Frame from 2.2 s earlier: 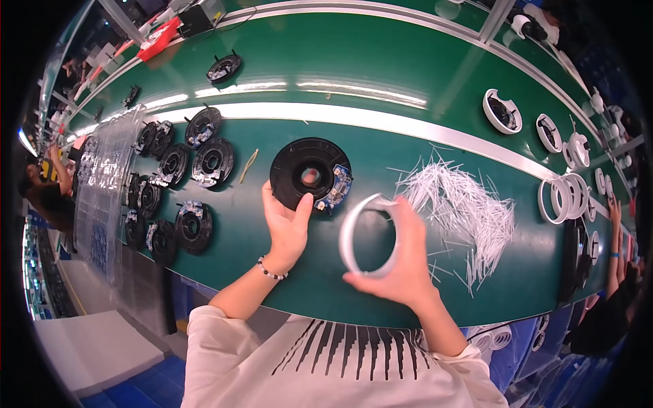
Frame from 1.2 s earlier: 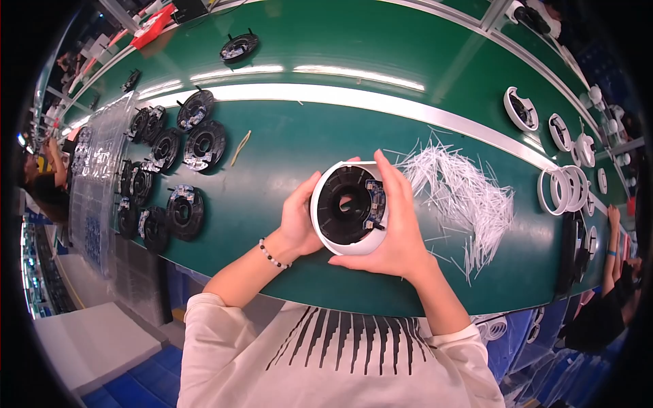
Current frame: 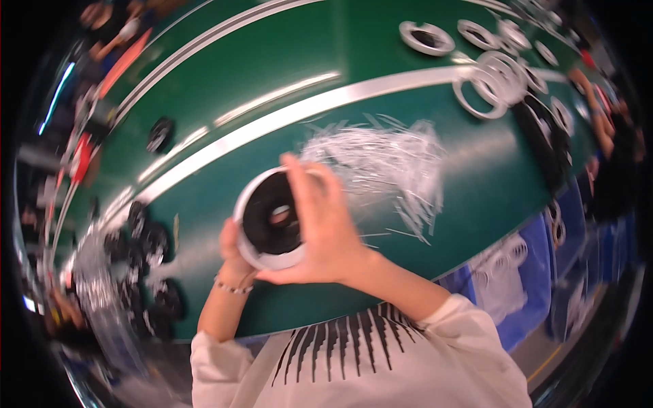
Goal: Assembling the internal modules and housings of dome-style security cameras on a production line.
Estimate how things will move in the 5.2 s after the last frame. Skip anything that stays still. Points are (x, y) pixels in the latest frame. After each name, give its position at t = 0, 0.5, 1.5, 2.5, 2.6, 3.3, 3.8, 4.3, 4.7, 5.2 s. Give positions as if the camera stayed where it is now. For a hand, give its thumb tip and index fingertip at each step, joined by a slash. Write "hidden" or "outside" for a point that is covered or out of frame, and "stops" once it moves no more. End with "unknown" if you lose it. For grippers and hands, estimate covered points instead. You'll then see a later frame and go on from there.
black round module with circuit board: (278, 214) (277, 214) (349, 40) stops
white ring housing: (280, 218) (279, 215) (349, 39) stops
black round module with circuit board: (160, 135) (160, 135) (160, 135) (258, 149) (279, 166) (297, 201) (284, 212) (294, 210) (296, 201) (311, 212)
white ring housing: (480, 93) (480, 93) (475, 109) (291, 185) (286, 174) (262, 213) (279, 215) (281, 217) (286, 205) (305, 214)
left hand: (221, 218)/(275, 183) (274, 223)/(303, 173) (223, 68)/(210, 59) (247, 175)/(231, 158) (274, 192)/(255, 166) (252, 177)/(291, 164) (216, 186)/(283, 172) (234, 182)/(305, 169) (262, 190)/(308, 168) (284, 191)/(321, 177)
right hand: (271, 267)/(296, 163) (292, 259)/(309, 150) (472, 140)/(476, 139) (302, 235)/(351, 125) (296, 217)/(345, 112) (289, 256)/(305, 140) (298, 259)/(274, 165) (312, 258)/(291, 156) (297, 246)/(318, 144) (319, 256)/(324, 152)

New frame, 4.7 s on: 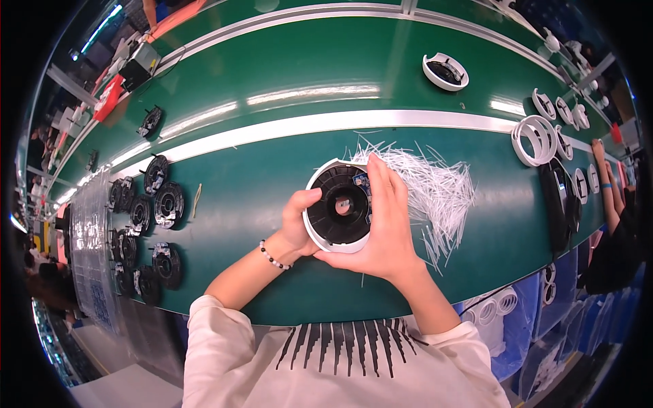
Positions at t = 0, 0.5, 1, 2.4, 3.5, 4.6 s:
black round module with circuit board: (342, 205) (356, 219) (370, 193) (448, 68) stops
white ring housing: (342, 207) (358, 220) (370, 193) (448, 68) stops
black round module with circuit board: (151, 121) (151, 121) (151, 121) (198, 96) (259, 130) (304, 207)
white ring housing: (530, 144) (530, 144) (530, 144) (364, 236) (298, 220) (304, 207)
left hand: (312, 185)/(356, 177) (331, 192)/(366, 188) (329, 164)/(365, 160) (195, 95)/(190, 93) (269, 142)/(261, 126) (274, 158)/(344, 170)
right hand: (328, 247)/(381, 160) (346, 261)/(382, 168) (351, 250)/(396, 184) (367, 295)/(386, 294) (332, 260)/(378, 174) (313, 253)/(354, 155)

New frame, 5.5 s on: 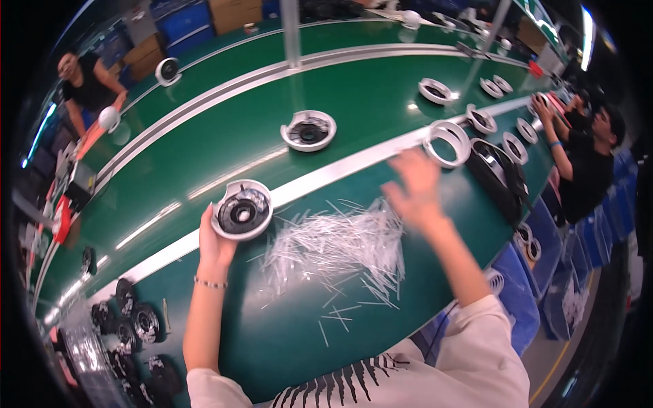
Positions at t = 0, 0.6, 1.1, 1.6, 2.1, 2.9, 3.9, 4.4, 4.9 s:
black round module with circuit board: (243, 211) (424, 99) stops
white ring housing: (243, 210) (424, 99) stops
black round module with circuit board: (126, 296) (126, 296) (127, 296) (129, 267) (237, 268) (260, 283) (170, 201) (343, 125) (343, 125)
white ring housing: (445, 145) (451, 146) (374, 199) (295, 350) (291, 270) (257, 284) (171, 201) (343, 124) (343, 124)
black round module with circuit board: (89, 259) (89, 259) (89, 259) (89, 259) (89, 259) (89, 259) (89, 259) (110, 238) (128, 222)
white ring housing: hidden hidden (431, 164) (431, 164) (431, 164) (431, 164) (431, 164) (450, 150) (330, 275)
left hand: (210, 205)/(229, 196) (167, 193)/(157, 189) (130, 292)/(115, 287) (143, 256)/(135, 241) (242, 279)/(224, 253) (196, 267)/(257, 250) (169, 192)/(180, 185) (126, 195)/(123, 194) (137, 236)/(121, 231)
right hand: (391, 188)/(396, 162) (452, 154)/(461, 154) (382, 221)/(403, 232) (301, 382)/(287, 356) (281, 312)/(312, 220) (258, 325)/(251, 244) (425, 182)/(431, 155) (450, 170)/(449, 164) (340, 327)/(339, 314)

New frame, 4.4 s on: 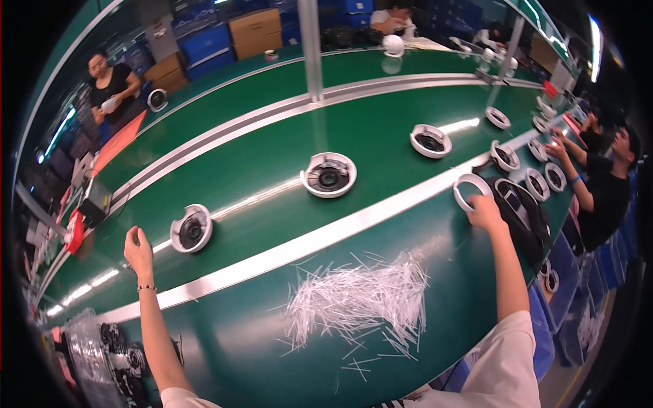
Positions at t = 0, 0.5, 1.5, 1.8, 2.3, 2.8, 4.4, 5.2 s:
black round module with circuit board: (118, 274) (138, 256) (149, 275) (247, 306) (292, 329) (282, 329) (185, 236) (375, 249)
white ring housing: (472, 193) (351, 337) (303, 394) (320, 314) (307, 323) (296, 324) (181, 235) (371, 248)
stack of white ring housings: hidden hidden hidden hidden hidden hidden (505, 360) (472, 364)
left hand: (138, 229)/(136, 227) (150, 268)/(133, 260) (157, 263)/(151, 250) (268, 309)/(242, 272) (278, 328)/(291, 301) (244, 304)/(284, 296) (118, 224)/(118, 219) (149, 281)/(129, 282)
right hand: (471, 211)/(470, 205) (358, 379)/(357, 369) (309, 391)/(293, 361) (313, 349)/(346, 269) (305, 367)/(320, 277) (290, 371)/(304, 289) (506, 342)/(513, 336) (453, 369)/(457, 370)

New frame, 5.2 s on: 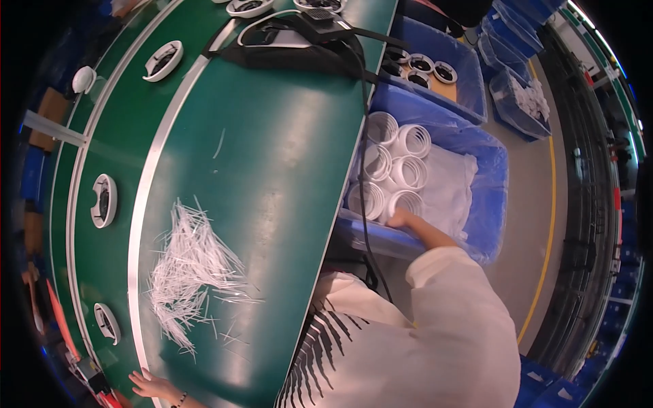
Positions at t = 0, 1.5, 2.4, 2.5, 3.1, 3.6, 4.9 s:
stack of white ring housings: (405, 206) (197, 85) (190, 99) stops
silver and black device with cable: (281, 39) (281, 39) (272, 42) (274, 40) (270, 44) (265, 36) (258, 64)
left hand: (132, 377)/(134, 388) (184, 372)/(169, 381) (182, 367)/(170, 371) (182, 366)/(170, 370) (184, 362)/(172, 366) (184, 358)/(173, 362) (196, 365)/(180, 374)
right hand: (385, 225)/(394, 220) (191, 84)/(237, 37) (252, 55)/(250, 32) (259, 61)/(256, 34) (255, 66)/(254, 36) (247, 61)/(253, 28) (411, 133)/(416, 121)

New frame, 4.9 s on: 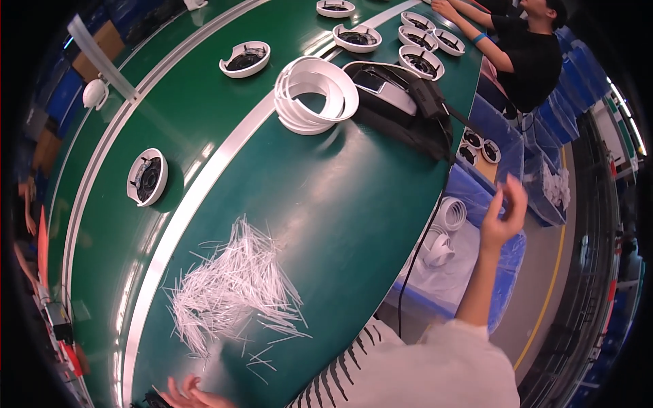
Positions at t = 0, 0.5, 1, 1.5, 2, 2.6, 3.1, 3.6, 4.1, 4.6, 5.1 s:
stack of white ring housings: (437, 248) (436, 250) (436, 248) (444, 243) (442, 251) (438, 254) (439, 250) (437, 249) (434, 225) (427, 187) (410, 122)
left hand: (189, 389)/(161, 391) (330, 361)/(327, 348) (355, 351)/(345, 357) (356, 350)/(344, 356) (348, 355)/(338, 358) (334, 352)/(325, 356) (334, 348)/(326, 352) (343, 346)/(333, 354) (372, 323)/(362, 326) (381, 321)/(376, 324) (376, 332)/(365, 337)
right hand: (501, 190)/(509, 179) (423, 276)/(439, 267) (448, 252)/(462, 244) (445, 243)/(458, 230) (422, 272)/(437, 259) (425, 263)/(442, 257) (422, 251)/(431, 235) (423, 262)/(438, 243) (400, 247)/(397, 238) (340, 213)/(313, 219) (448, 136)/(417, 123)

